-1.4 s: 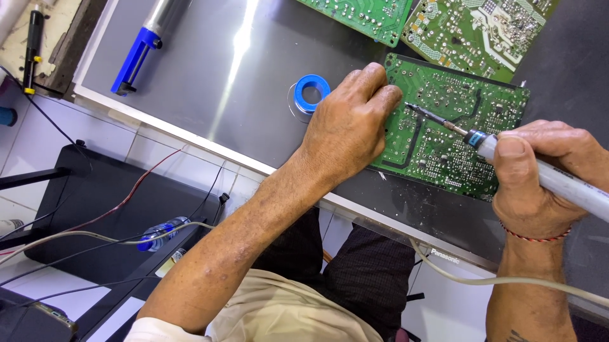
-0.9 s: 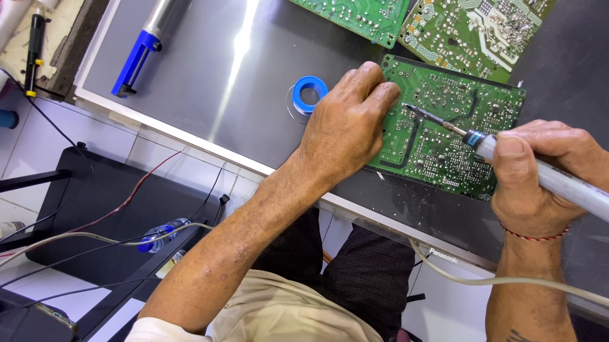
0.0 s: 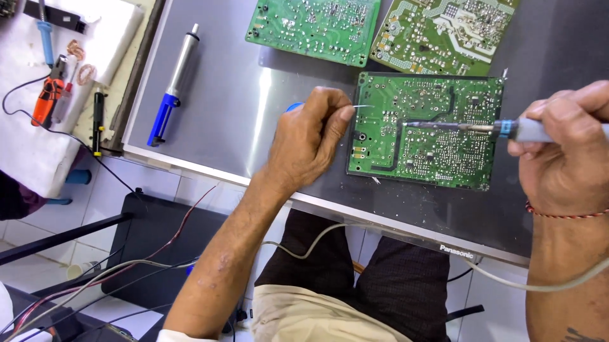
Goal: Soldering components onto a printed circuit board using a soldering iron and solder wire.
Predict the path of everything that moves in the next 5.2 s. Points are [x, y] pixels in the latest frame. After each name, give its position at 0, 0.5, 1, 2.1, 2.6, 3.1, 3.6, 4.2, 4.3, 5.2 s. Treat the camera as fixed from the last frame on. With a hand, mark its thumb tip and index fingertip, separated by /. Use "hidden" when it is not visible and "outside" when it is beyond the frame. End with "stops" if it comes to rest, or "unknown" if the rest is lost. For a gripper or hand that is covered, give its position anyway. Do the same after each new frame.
grey-handled soldering iron: [528, 130] [497, 136] [481, 137] [480, 138] [495, 137] [498, 142] [490, 142] [493, 140] [490, 140] [488, 141]
thin silver solder wire: [361, 106] [374, 113] [375, 113] [374, 114] [375, 113] [376, 111] [383, 115] stops
left hand: [348, 113]/[341, 115] [366, 114]/[363, 107] [366, 111]/[361, 110] [365, 110]/[360, 112] [366, 111]/[362, 110] [366, 109]/[365, 109] [375, 113]/[371, 112] stops
right hand: [552, 106]/[560, 129] [511, 113]/[517, 122] [494, 119]/[506, 123] [495, 121]/[505, 129] [516, 122]/[516, 129] [515, 128]/[522, 133] [510, 127]/[525, 131] stops

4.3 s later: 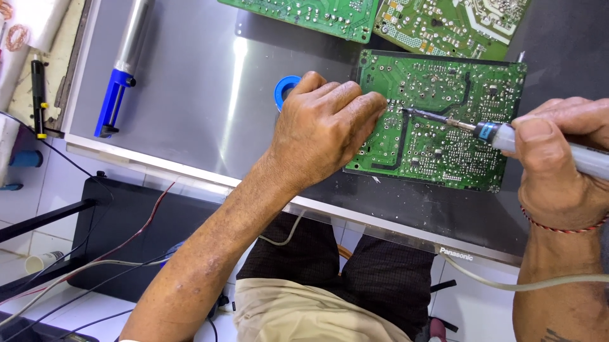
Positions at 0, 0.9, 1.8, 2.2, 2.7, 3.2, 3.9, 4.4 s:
thin silver solder wire: [393, 105] [393, 108] [393, 110] [395, 111] [394, 112] [395, 111] [380, 113] [384, 111]
left hand: [382, 106]/[379, 104] [383, 106]/[379, 104] [376, 108]/[378, 107] [380, 107]/[377, 112] [382, 109]/[377, 110] [383, 108]/[378, 109] [367, 109]/[368, 107] [373, 108]/[371, 110]

